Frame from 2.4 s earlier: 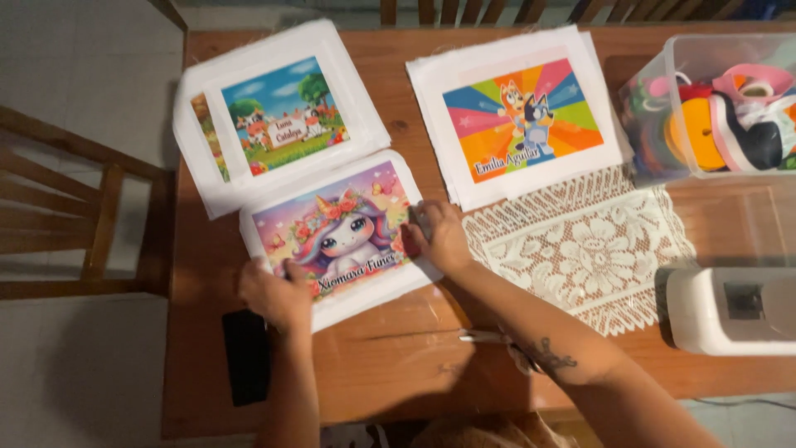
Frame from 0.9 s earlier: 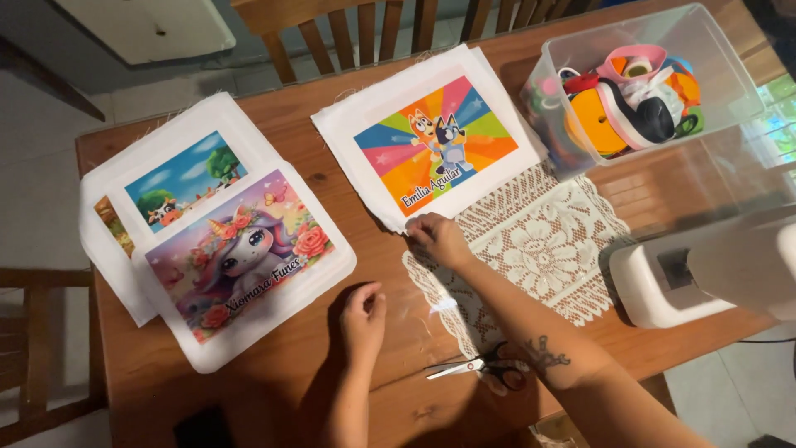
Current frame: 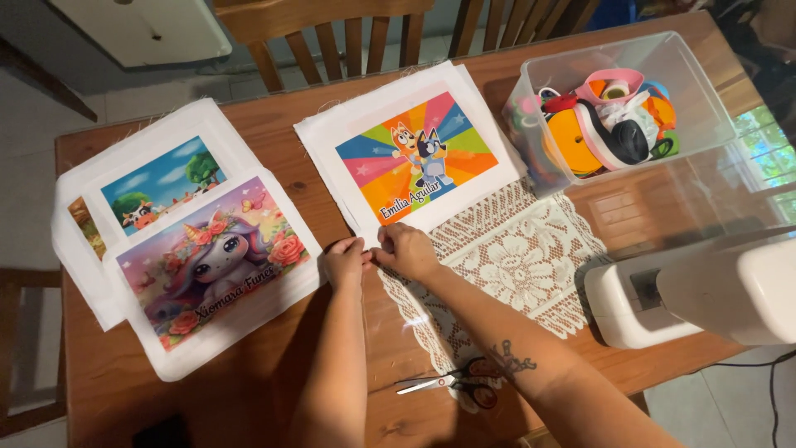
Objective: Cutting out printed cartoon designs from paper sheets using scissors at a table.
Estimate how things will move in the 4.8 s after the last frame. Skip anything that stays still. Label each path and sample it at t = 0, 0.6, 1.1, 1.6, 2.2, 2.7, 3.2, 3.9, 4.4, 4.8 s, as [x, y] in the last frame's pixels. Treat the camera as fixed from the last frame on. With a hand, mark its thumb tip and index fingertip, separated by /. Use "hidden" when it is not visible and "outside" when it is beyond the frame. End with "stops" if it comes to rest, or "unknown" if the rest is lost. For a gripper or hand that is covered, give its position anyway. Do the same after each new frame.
Bluey print sheet: [417, 154] [416, 154] [411, 178] [413, 226] [413, 267] [418, 297] [428, 320] stops
black-handled scissors: [453, 380] [453, 380] [453, 380] [458, 374] [475, 386] [498, 429] outside outside stops
left hand: [365, 239]/[359, 237] [355, 237]/[352, 237] [371, 258]/[373, 255] [384, 311]/[384, 308] [393, 352]/[396, 346] [409, 388]/[408, 381] [427, 417]/[412, 411] [429, 423]/[423, 417] stops
right hand: [371, 252]/[383, 242] [393, 225]/[393, 222] [448, 356]/[442, 346] [478, 396]/[479, 375] [495, 415]/[504, 404] outside outside outside outside outside

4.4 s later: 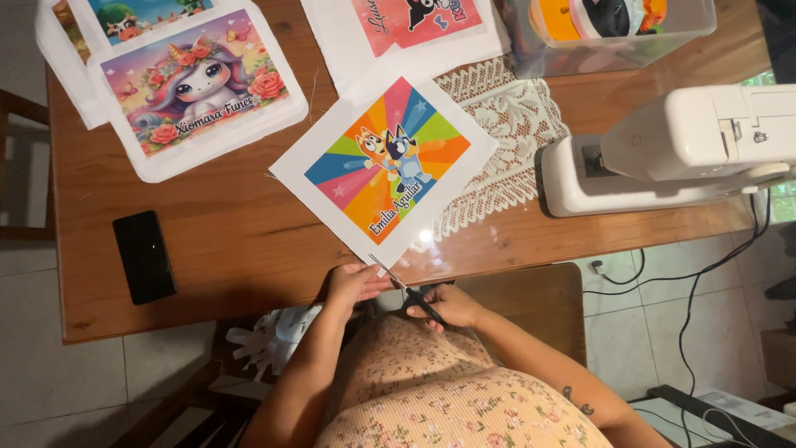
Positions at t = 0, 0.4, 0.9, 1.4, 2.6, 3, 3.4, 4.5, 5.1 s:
Bluey print sheet: [387, 162] [387, 161] [386, 164] [386, 170] [389, 177] stops
black-handled scissors: [408, 292] [406, 291] [402, 289] [394, 288] [370, 276] [366, 271] [357, 264] [339, 252] [327, 241]
left hand: [379, 265]/[376, 268] [379, 265]/[377, 269] [380, 270]/[380, 276] [382, 278]/[382, 282] [380, 285]/[385, 285] [379, 289]/[384, 283] [383, 290]/[381, 289] stops
right hand: [406, 316]/[426, 322] [405, 317]/[425, 323] [402, 314]/[422, 320] [394, 314]/[414, 318] [378, 301]/[393, 306] [377, 297]/[387, 302] [375, 285]/[381, 293] [340, 267]/[363, 277] [338, 260]/[349, 267]

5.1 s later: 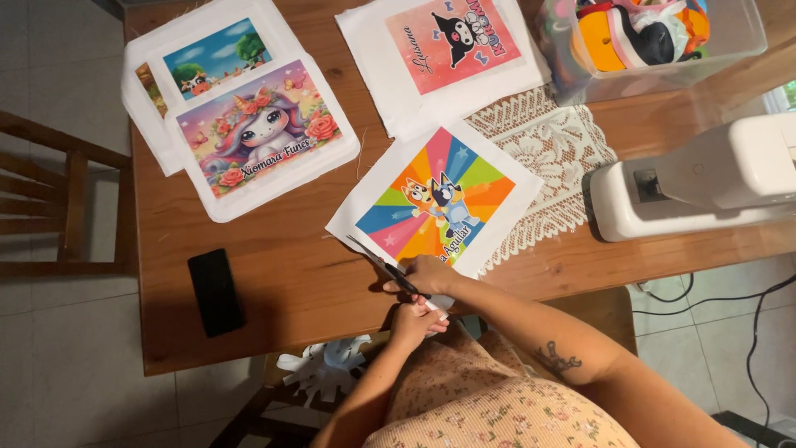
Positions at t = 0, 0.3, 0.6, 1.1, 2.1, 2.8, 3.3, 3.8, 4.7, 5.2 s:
Bluey print sheet: [434, 205] [437, 206] [436, 205] [436, 206] [435, 207] [433, 211] [460, 208] [423, 239] [438, 214] [437, 212]
black-handled scissors: [387, 269] [379, 263] [378, 260] [371, 255] [355, 246] [465, 188] [502, 216] [482, 237] [508, 314] [502, 346]
white trimmed strip: [427, 302] [427, 301] [427, 301] [420, 296] [406, 288] hidden hidden hidden hidden hidden
left hand: [440, 313]/[436, 314] [440, 313]/[443, 317] [441, 313]/[444, 316] [441, 316]/[445, 318] [441, 320]/[446, 320] [349, 383]/[335, 395] [436, 301]/[433, 261] [429, 275]/[418, 244] [379, 262]/[358, 248] [408, 304]/[398, 299]
right hand: [396, 287]/[405, 292] [380, 276]/[396, 281] [382, 278]/[396, 283] [369, 275]/[387, 279] [354, 265]/[373, 271] [478, 202]/[478, 181] [509, 240]/[525, 225] [500, 263]/[503, 233] [508, 338]/[519, 337] [505, 369]/[517, 376]

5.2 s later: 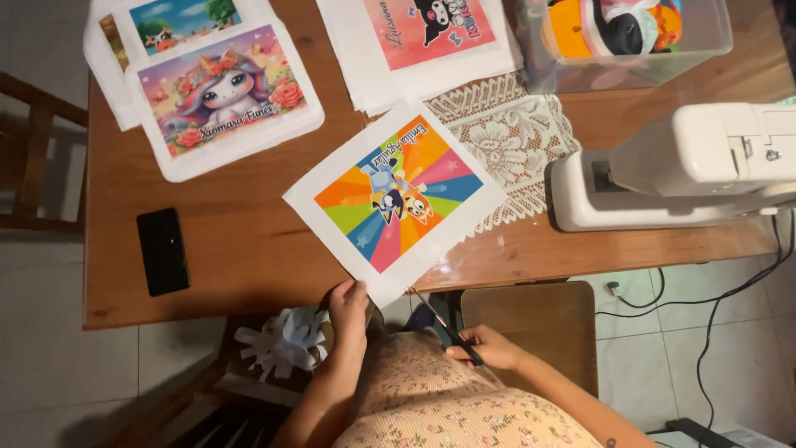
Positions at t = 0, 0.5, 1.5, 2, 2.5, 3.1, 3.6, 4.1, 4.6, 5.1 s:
black-handled scissors: [448, 331] [428, 337] [413, 330] [413, 330] [414, 331] [407, 324] [404, 321] [402, 319] [398, 315] [392, 310]
left hand: [359, 283]/[352, 279] [379, 286]/[370, 288] [383, 298]/[372, 296] [384, 299]/[381, 299] [386, 301]/[383, 302] [388, 305]/[386, 305] [392, 310]/[390, 309] [394, 312]/[393, 310] [397, 315]/[396, 313] [396, 321]/[397, 320]
right hand: [447, 353]/[459, 361] [435, 359]/[453, 367] [409, 352]/[429, 360] [411, 352]/[431, 360] [411, 353]/[432, 361] [402, 350]/[423, 357] [398, 346]/[419, 354] [397, 345]/[420, 350] [396, 339]/[417, 343] [390, 336]/[410, 338]

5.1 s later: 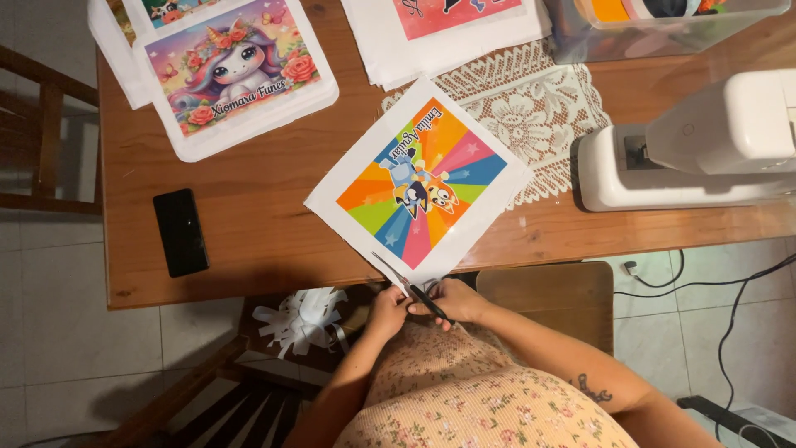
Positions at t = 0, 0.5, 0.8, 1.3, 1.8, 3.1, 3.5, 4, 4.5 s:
black-handled scissors: [412, 289] [406, 284] [398, 277] [389, 272] [382, 266] [361, 254] [353, 249] [345, 243] [341, 241]
white trimmed strip: hidden hidden hidden hidden [424, 308] [410, 299] [406, 295] [398, 289] [384, 279]
left hand: [414, 300]/[414, 299] [412, 301]/[412, 306] [418, 301]/[417, 301] [418, 300]/[420, 305] [424, 306]/[420, 310] [423, 311]/[416, 316] [423, 312]/[416, 315] [421, 313]/[416, 315] [420, 318]/[405, 326]
right hand: [410, 315]/[430, 317] [411, 310]/[422, 312] [407, 303]/[413, 302] [392, 300]/[405, 305] [382, 286]/[406, 289] [374, 276]/[385, 281] [357, 269]/[375, 274] [347, 264]/[365, 267] [329, 257]/[359, 261]

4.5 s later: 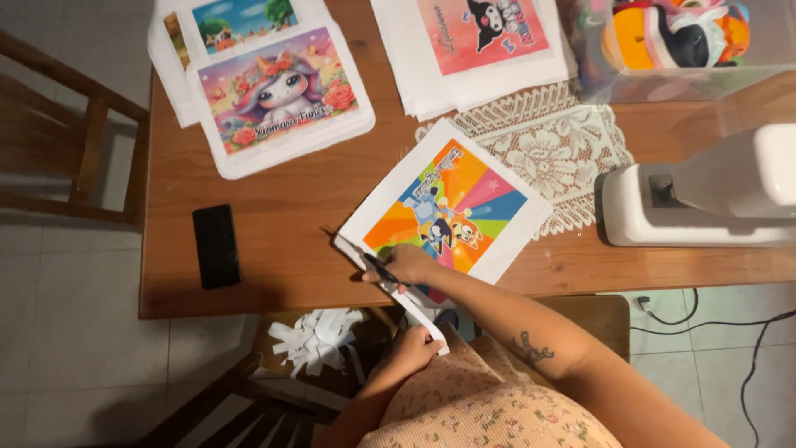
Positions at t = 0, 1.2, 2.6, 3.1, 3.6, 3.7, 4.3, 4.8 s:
Bluey print sheet: [445, 218] [436, 221] [416, 210] [417, 206] [417, 207] stops
black-handled scissors: [372, 261] [406, 214] [517, 342] [469, 338] [463, 335] stops
left hand: [440, 342]/[425, 349] [351, 336]/[345, 329] [423, 301]/[412, 301] [428, 306]/[423, 307] [431, 311]/[428, 312] [432, 311]/[429, 312] stops
right hand: [360, 277]/[388, 282] [433, 203]/[427, 193] [507, 364]/[518, 366] [477, 368]/[494, 373] [459, 363]/[478, 367] [459, 362]/[479, 367] [465, 364]/[487, 369] [460, 360]/[482, 365]

